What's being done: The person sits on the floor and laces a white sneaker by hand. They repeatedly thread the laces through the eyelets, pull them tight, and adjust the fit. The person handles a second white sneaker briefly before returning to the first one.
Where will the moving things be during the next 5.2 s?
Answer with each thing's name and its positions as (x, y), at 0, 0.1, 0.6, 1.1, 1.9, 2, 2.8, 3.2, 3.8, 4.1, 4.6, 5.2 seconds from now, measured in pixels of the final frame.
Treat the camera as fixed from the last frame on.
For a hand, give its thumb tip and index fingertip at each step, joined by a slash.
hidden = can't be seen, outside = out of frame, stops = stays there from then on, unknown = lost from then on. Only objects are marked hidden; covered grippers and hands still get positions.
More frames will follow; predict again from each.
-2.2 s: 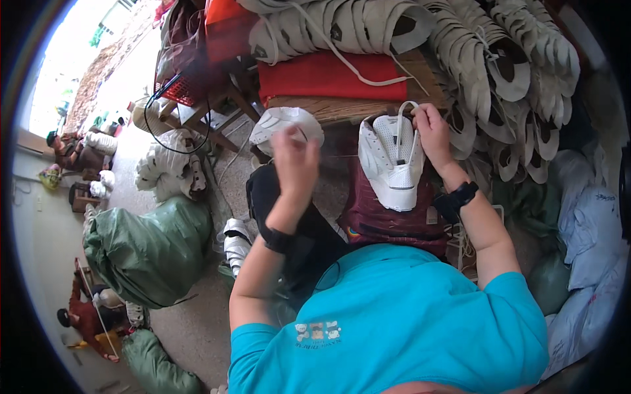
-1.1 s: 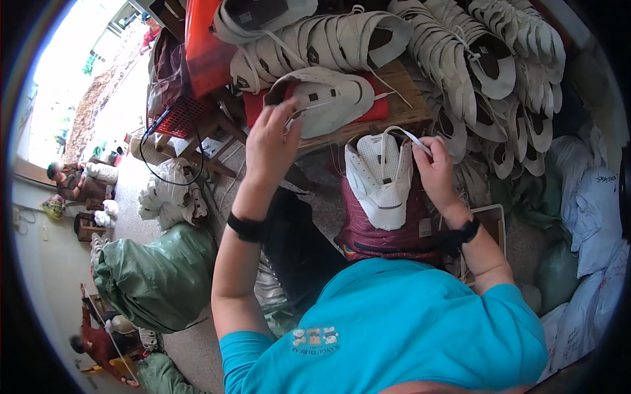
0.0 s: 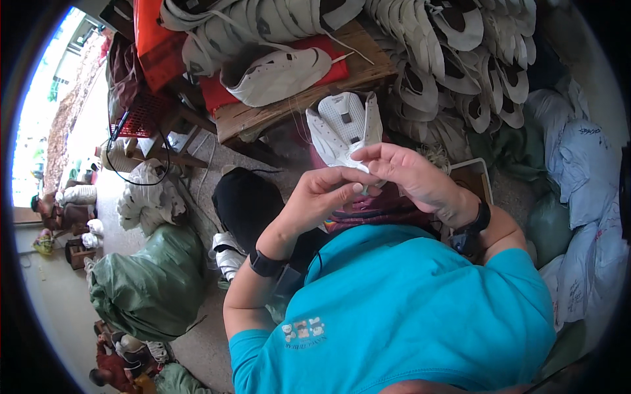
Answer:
white sneaker upper: (345, 130) (345, 130) (355, 141) (354, 133) (352, 146) (354, 145) (344, 146) (349, 144) (344, 141) stops
white shoelace: (373, 181) (372, 184) (411, 185) (419, 182) (430, 177) (432, 187) (368, 147) (380, 148) (360, 152) (359, 154) (351, 157) (350, 157)
left hand: (359, 187)/(372, 183) (362, 191)/(376, 182) (353, 188)/(370, 153) (352, 191)/(369, 161) (332, 120)/(303, 104) (335, 120)/(305, 103) (332, 160)/(324, 149) (360, 175)/(352, 152) (355, 173)/(349, 152) stops
right hand: (371, 163)/(355, 159) (372, 161)/(360, 155) (403, 148)/(396, 128) (387, 132)/(388, 116) (370, 104)/(368, 98) (364, 100)/(363, 96) (373, 145)/(360, 131) (391, 144)/(380, 129) (373, 151)/(370, 145) (371, 153)/(370, 148) (363, 154)/(362, 146) (359, 155)/(358, 149)

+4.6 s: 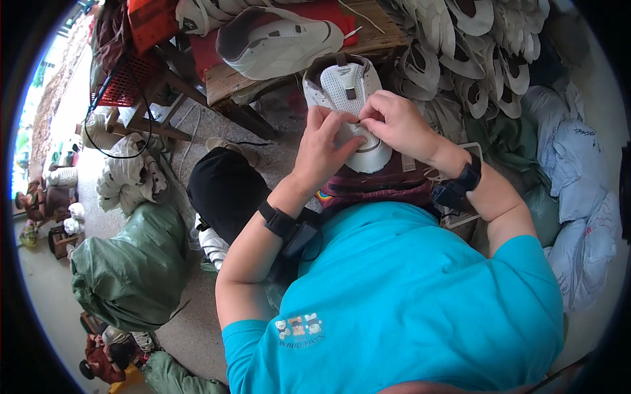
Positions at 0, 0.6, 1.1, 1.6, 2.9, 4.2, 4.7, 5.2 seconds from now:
white shoelace: (357, 123) (355, 123) (353, 122) (281, 140) (418, 128) (383, 123) (406, 132) (391, 125)
left hand: (360, 142)/(356, 118) (357, 141)/(351, 119) (348, 128)/(347, 121) (118, 238)/(119, 234) (326, 121)/(337, 132) (335, 130)/(337, 110) (337, 136)/(335, 121) (342, 109)/(334, 113)
right hand: (369, 121)/(369, 113) (365, 122)/(364, 115) (358, 119)/(361, 113) (389, 132)/(390, 124) (528, 150)/(527, 145) (422, 136)/(424, 135) (481, 142)/(478, 139) (434, 107)/(430, 94)

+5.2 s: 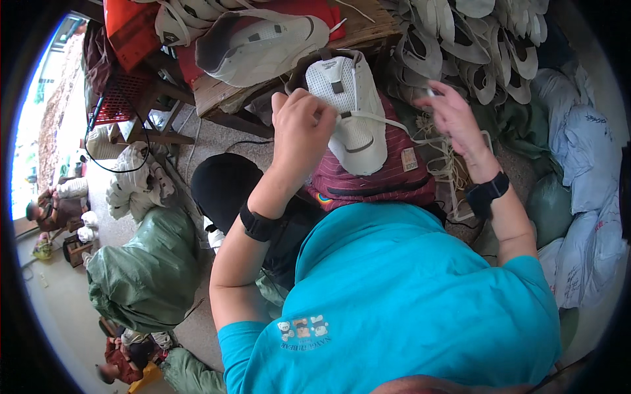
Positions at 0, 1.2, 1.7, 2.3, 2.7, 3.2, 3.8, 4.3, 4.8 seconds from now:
white sneaker upper: (345, 111) (345, 111) (332, 103) (329, 113) (324, 115) stops
white shoelace: (388, 121) (362, 114) (371, 111) (379, 105) (350, 113) (349, 116) (345, 116) (328, 39) (309, 108)
left hand: (331, 111)/(324, 115) (351, 100)/(365, 102) (368, 116)/(369, 106) (364, 109)/(362, 108) (329, 68)/(333, 68) (302, 80)/(299, 51) (309, 81)/(288, 44) (291, 88)/(328, 109) (295, 123)/(301, 132)
right hand: (435, 98)/(431, 84) (375, 115)/(385, 122) (375, 109)/(367, 92) (380, 108)/(376, 94) (351, 88)/(349, 86) (329, 55)/(319, 56) (301, 65)/(292, 64) unknown

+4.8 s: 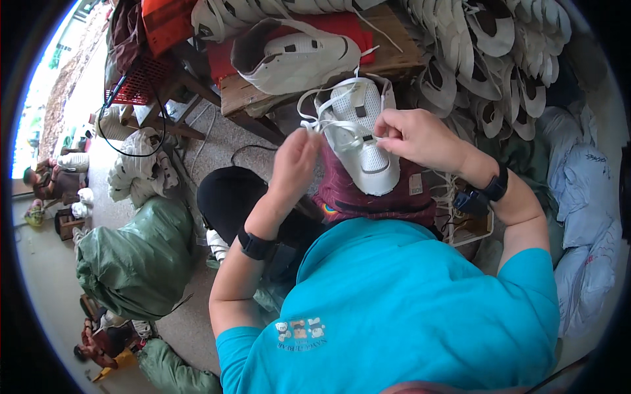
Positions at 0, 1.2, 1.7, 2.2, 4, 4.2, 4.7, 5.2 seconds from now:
white shoelace: (333, 126) (323, 87) (303, 114) (289, 149) (369, 140) stops
left hand: (318, 138)/(321, 147) (235, 13)/(256, 37) (215, 88)/(235, 103) (198, 147)/(207, 153) (335, 139)/(345, 147) (344, 144)/(351, 156) (340, 145)/(340, 158) (347, 143)/(348, 152)
right hand: (383, 143)/(384, 137) (376, 136)/(373, 137) (375, 145)/(381, 140) (376, 143)/(381, 138) (391, 129)/(393, 128) (392, 130)/(397, 130) (388, 133)/(390, 126) (391, 134)/(380, 120)

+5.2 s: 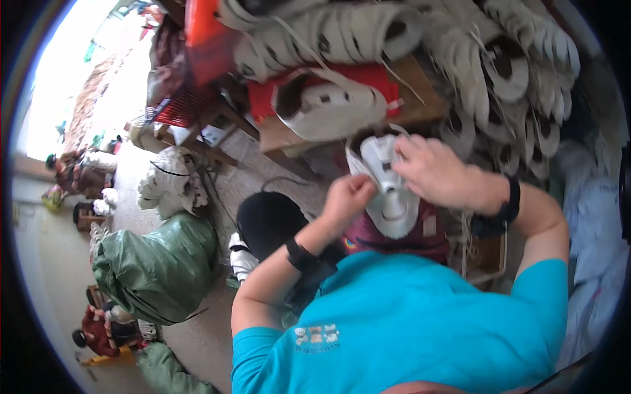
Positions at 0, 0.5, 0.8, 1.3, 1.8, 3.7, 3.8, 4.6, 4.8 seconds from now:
white shoelace: (389, 185) (389, 182) (390, 183) (386, 178) (398, 188) (399, 172) (400, 171) (391, 171) (391, 172)
left hand: (373, 187)/(373, 195) (371, 186)/(370, 178) (378, 177)/(374, 175) (381, 162)/(380, 169) (387, 166)/(396, 167) (370, 187)/(366, 179) (370, 188)/(365, 180) (373, 175)/(368, 172) (372, 175)/(367, 171)
right hand: (411, 181)/(403, 169) (411, 179)/(410, 167) (404, 176)/(412, 170) (401, 171)/(408, 167) (384, 139)/(387, 143) (423, 148)/(418, 142) (431, 141)/(425, 134) (408, 176)/(408, 169) (408, 171)/(407, 163)

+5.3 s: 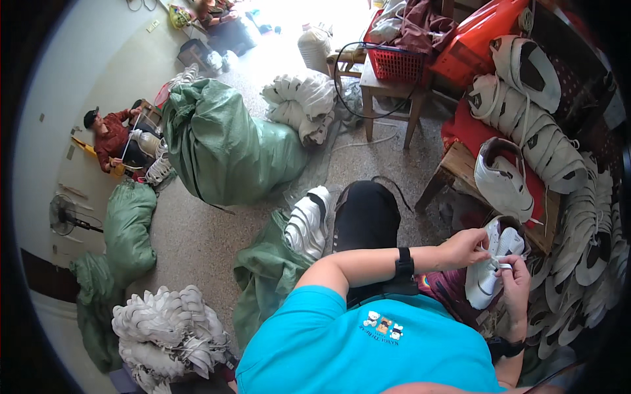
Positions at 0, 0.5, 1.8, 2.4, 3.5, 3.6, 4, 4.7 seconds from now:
white shoelace: (496, 263) (496, 258) (488, 253) (487, 256) (494, 261) stops
left hand: (485, 258)/(483, 248) (480, 248)/(473, 248) (433, 198)/(431, 199) (368, 136)/(373, 130) (487, 245)/(480, 252) (487, 245)/(479, 251) (483, 246)/(475, 250) (487, 248)/(486, 242)
right hand: (505, 267)/(503, 262) (506, 274)/(507, 269) (519, 275)/(519, 275) (571, 297)/(573, 292) (507, 270)/(502, 273) (504, 271)/(500, 274) (509, 266)/(504, 275) (510, 267)/(514, 276)

